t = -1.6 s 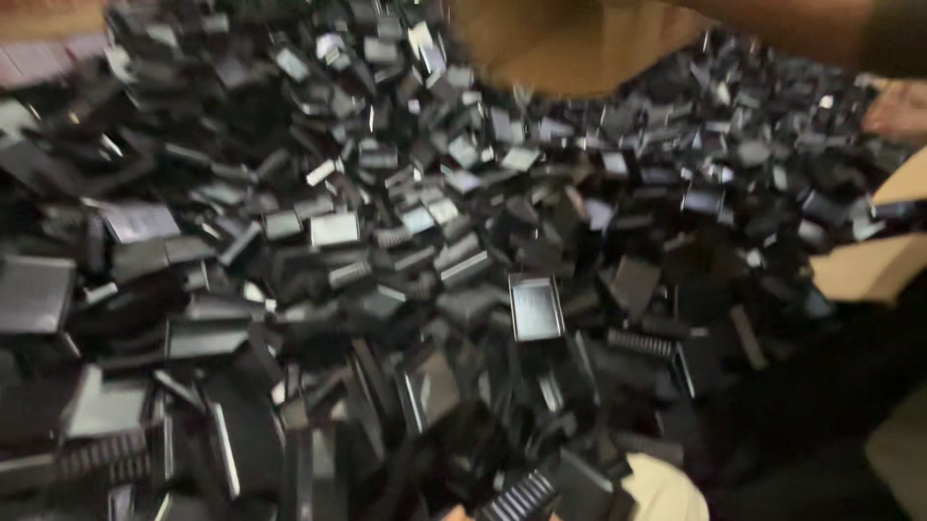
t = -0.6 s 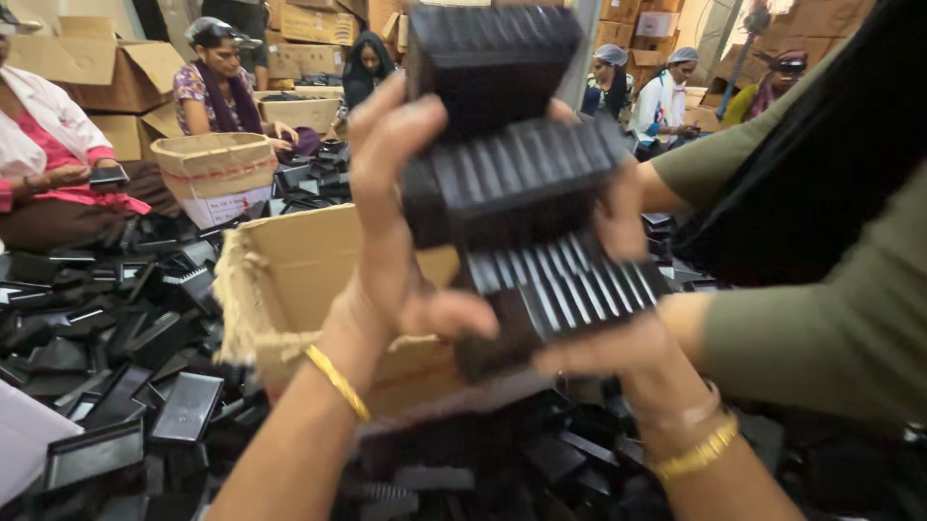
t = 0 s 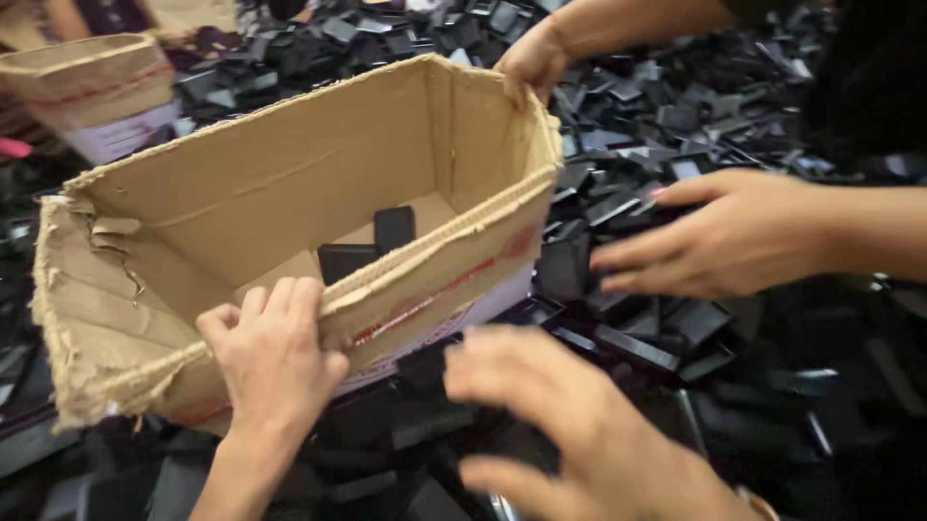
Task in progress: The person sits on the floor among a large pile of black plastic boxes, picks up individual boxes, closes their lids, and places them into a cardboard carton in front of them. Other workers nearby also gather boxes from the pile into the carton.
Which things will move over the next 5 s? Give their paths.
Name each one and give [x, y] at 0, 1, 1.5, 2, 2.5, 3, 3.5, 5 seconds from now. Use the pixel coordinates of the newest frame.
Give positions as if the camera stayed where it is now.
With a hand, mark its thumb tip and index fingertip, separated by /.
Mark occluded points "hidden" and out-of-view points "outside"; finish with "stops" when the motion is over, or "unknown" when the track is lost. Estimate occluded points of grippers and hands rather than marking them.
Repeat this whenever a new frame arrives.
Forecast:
cardboard carton: [304, 239] [297, 262] [332, 289] stops
black plastic box: hidden [596, 503] outside outside outside [340, 251] [294, 329] [294, 329]
left hand: [330, 336]/[322, 308] [381, 403]/[344, 363] outside outside outside outside outside outside
right hand: [501, 481]/[488, 401] outside outside outside outside outside outside outside

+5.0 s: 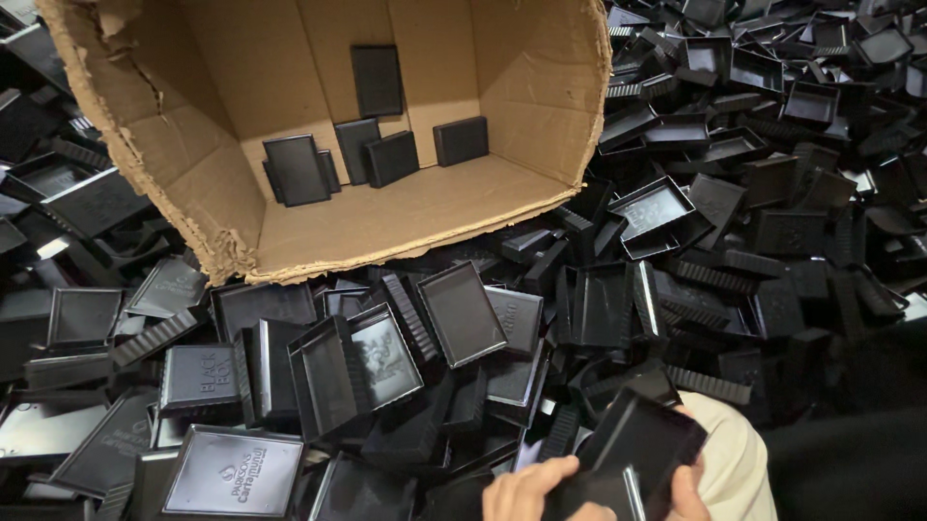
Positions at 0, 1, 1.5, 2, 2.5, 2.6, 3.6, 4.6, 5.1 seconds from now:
black plastic box: [637, 456] [578, 464] [577, 486] [557, 477] [414, 159] stops
black plastic box: hidden hidden hidden hidden [620, 495] [653, 501] [743, 505] [695, 492] [561, 465]
black plastic lid: hidden hidden hidden hidden hidden hidden hidden [521, 380] [516, 454]
left hand: [580, 511]/[568, 489] [550, 486]/[555, 441] [513, 489]/[527, 461] [488, 471]/[510, 431] [582, 477]/[554, 433] [561, 489]/[559, 434] [548, 408]/[547, 389] [533, 445]/[555, 367] [511, 467]/[520, 410]
right hand: [687, 464]/[657, 423] [576, 491]/[616, 444] [623, 498]/[602, 456] [592, 515]/[607, 452] outside/[637, 486] outside/[686, 468] [868, 520]/[746, 440] [781, 494]/[683, 432] [576, 505]/[551, 414]

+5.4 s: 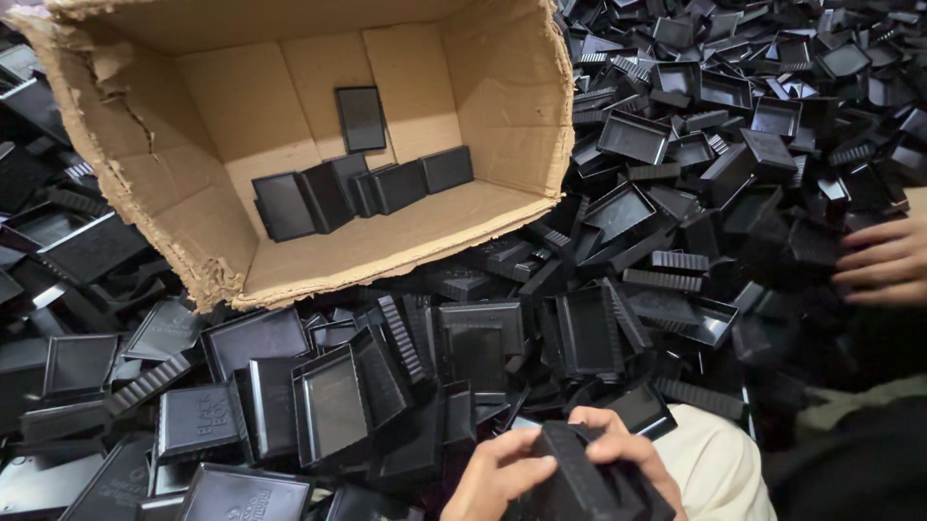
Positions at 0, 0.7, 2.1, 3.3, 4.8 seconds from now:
black plastic box: [587, 478] [600, 503] [637, 468] [639, 483] [260, 167]
black plastic lid: [477, 362] [477, 362] [477, 362] [477, 362] [454, 429]
left hand: [554, 469]/[559, 442] [528, 520]/[550, 499] outside/[620, 453] [583, 493]/[585, 466] [487, 475]/[435, 407]
right hand: [613, 491]/[594, 445] [608, 517]/[593, 468] [734, 482]/[705, 396] [750, 441]/[656, 455] [611, 493]/[635, 456]

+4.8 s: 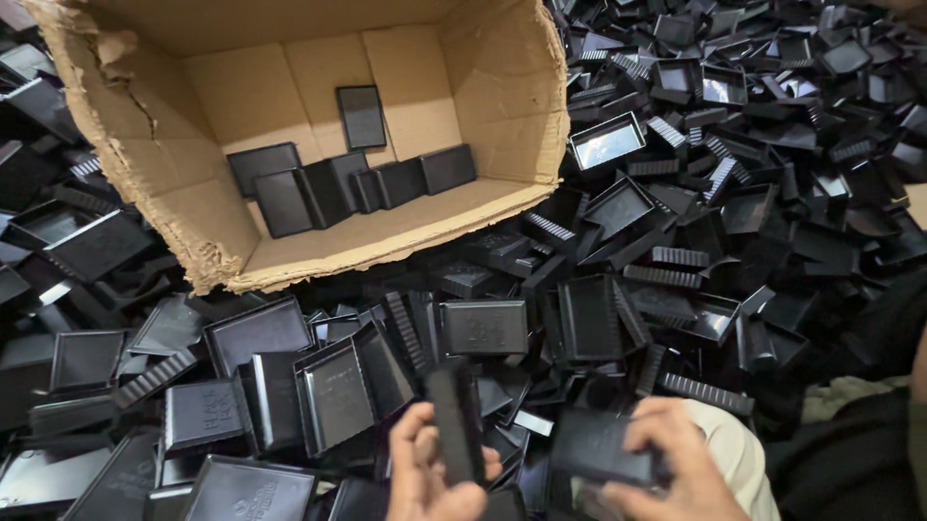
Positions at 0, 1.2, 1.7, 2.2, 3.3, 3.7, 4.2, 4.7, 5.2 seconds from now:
black plastic box: [605, 446] [582, 484] [562, 486] [578, 463] [287, 223] stops
black plastic box: hidden [657, 437] [657, 437] [657, 437] [681, 443] [749, 433] [731, 469] [603, 454] [606, 445]
black plastic box: hidden hidden hidden hidden hidden [464, 291] [425, 317] stops
black plastic lid: hidden hidden hidden hidden hidden hidden [605, 413] [552, 448] hidden
left hand: [489, 470]/[437, 402] [547, 485]/[524, 458] [527, 490]/[511, 462] [538, 485]/[542, 461] [589, 516]/[578, 497] [550, 418]/[551, 367] [592, 465]/[608, 374] [557, 484]/[553, 456] [551, 478]/[552, 460]
right hand: [613, 489]/[637, 451] [596, 360]/[573, 325] [673, 159]/[677, 171] [593, 390]/[582, 339] [685, 491]/[705, 460] [739, 472]/[814, 409] [722, 484]/[749, 411] [650, 435]/[640, 396] [646, 461]/[635, 390]

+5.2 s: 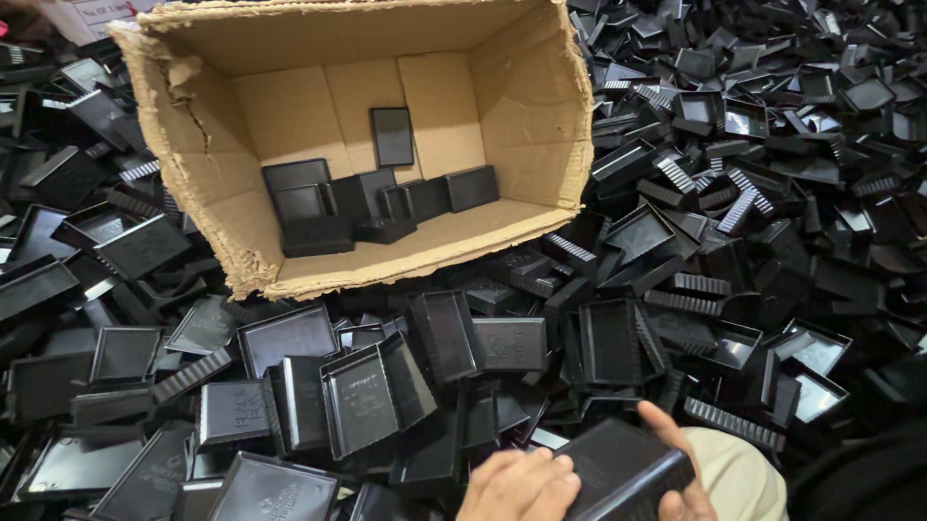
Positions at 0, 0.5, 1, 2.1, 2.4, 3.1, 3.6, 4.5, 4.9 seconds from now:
black plastic box: [623, 470] [548, 434] [258, 153] stops
black plastic box: [448, 334] [448, 334] [441, 330] [658, 470] [652, 455] [598, 471] [367, 69] [359, 163] [359, 163]
black plastic box: hidden hidden hidden hidden hidden hidden hidden [633, 487] [584, 503]
black plastic lid: hidden hidden hidden [555, 474] [485, 453] hidden hidden hidden hidden
left hand: [564, 501]/[567, 483] [486, 436]/[487, 395] [524, 492]/[511, 484] [550, 512]/[540, 455] [531, 502]/[508, 437] [560, 492]/[571, 465] [439, 268]/[422, 242] [468, 462]/[457, 430] [568, 520]/[570, 490]
right hand: [661, 490]/[652, 417] [571, 446]/[593, 381] [445, 374]/[462, 347] [667, 505]/[685, 406] [671, 505]/[678, 392] [642, 488]/[611, 420] [574, 511]/[565, 466] [653, 504]/[668, 438] [648, 509]/[632, 443]

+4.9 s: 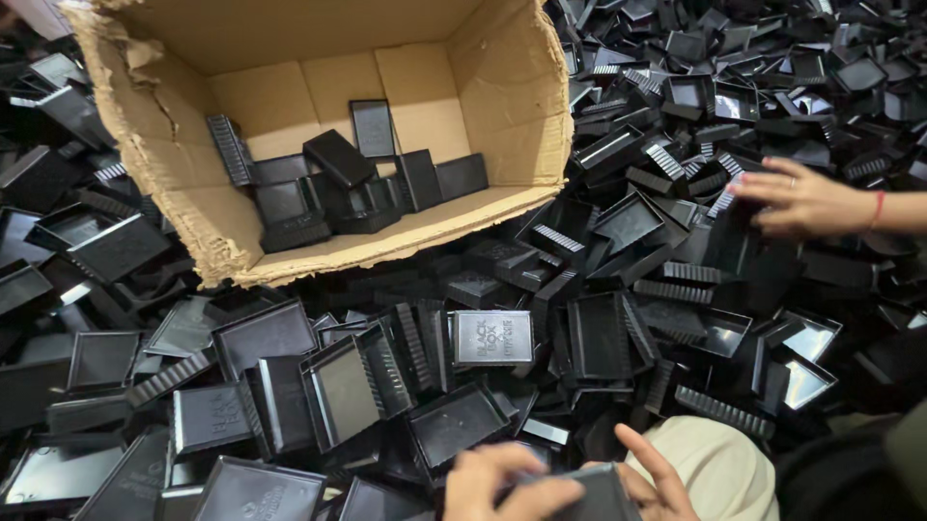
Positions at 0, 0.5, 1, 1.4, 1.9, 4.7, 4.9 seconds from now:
black plastic box: [579, 495] [589, 490] [574, 492] [303, 95] [293, 150] stops
black plastic box: [456, 423] [456, 423] [456, 423] [463, 438] [699, 424] [358, 190] [358, 190]
black plastic lid: hidden hidden hidden hidden hidden [516, 338] [486, 400]
black plastic box: hidden hidden hidden hidden hidden [547, 489] [567, 490]
left hand: [561, 514]/[562, 484] [580, 508]/[563, 489] [521, 493]/[536, 466] [485, 322]/[493, 287] [563, 500]/[521, 445] [509, 381]/[510, 322] [505, 455]/[482, 376]
right hand: [643, 499]/[627, 434] [652, 502]/[640, 430] [598, 498]/[596, 453] [492, 479]/[500, 452] [689, 476]/[732, 424] [617, 461]/[603, 445] outside/[603, 495]

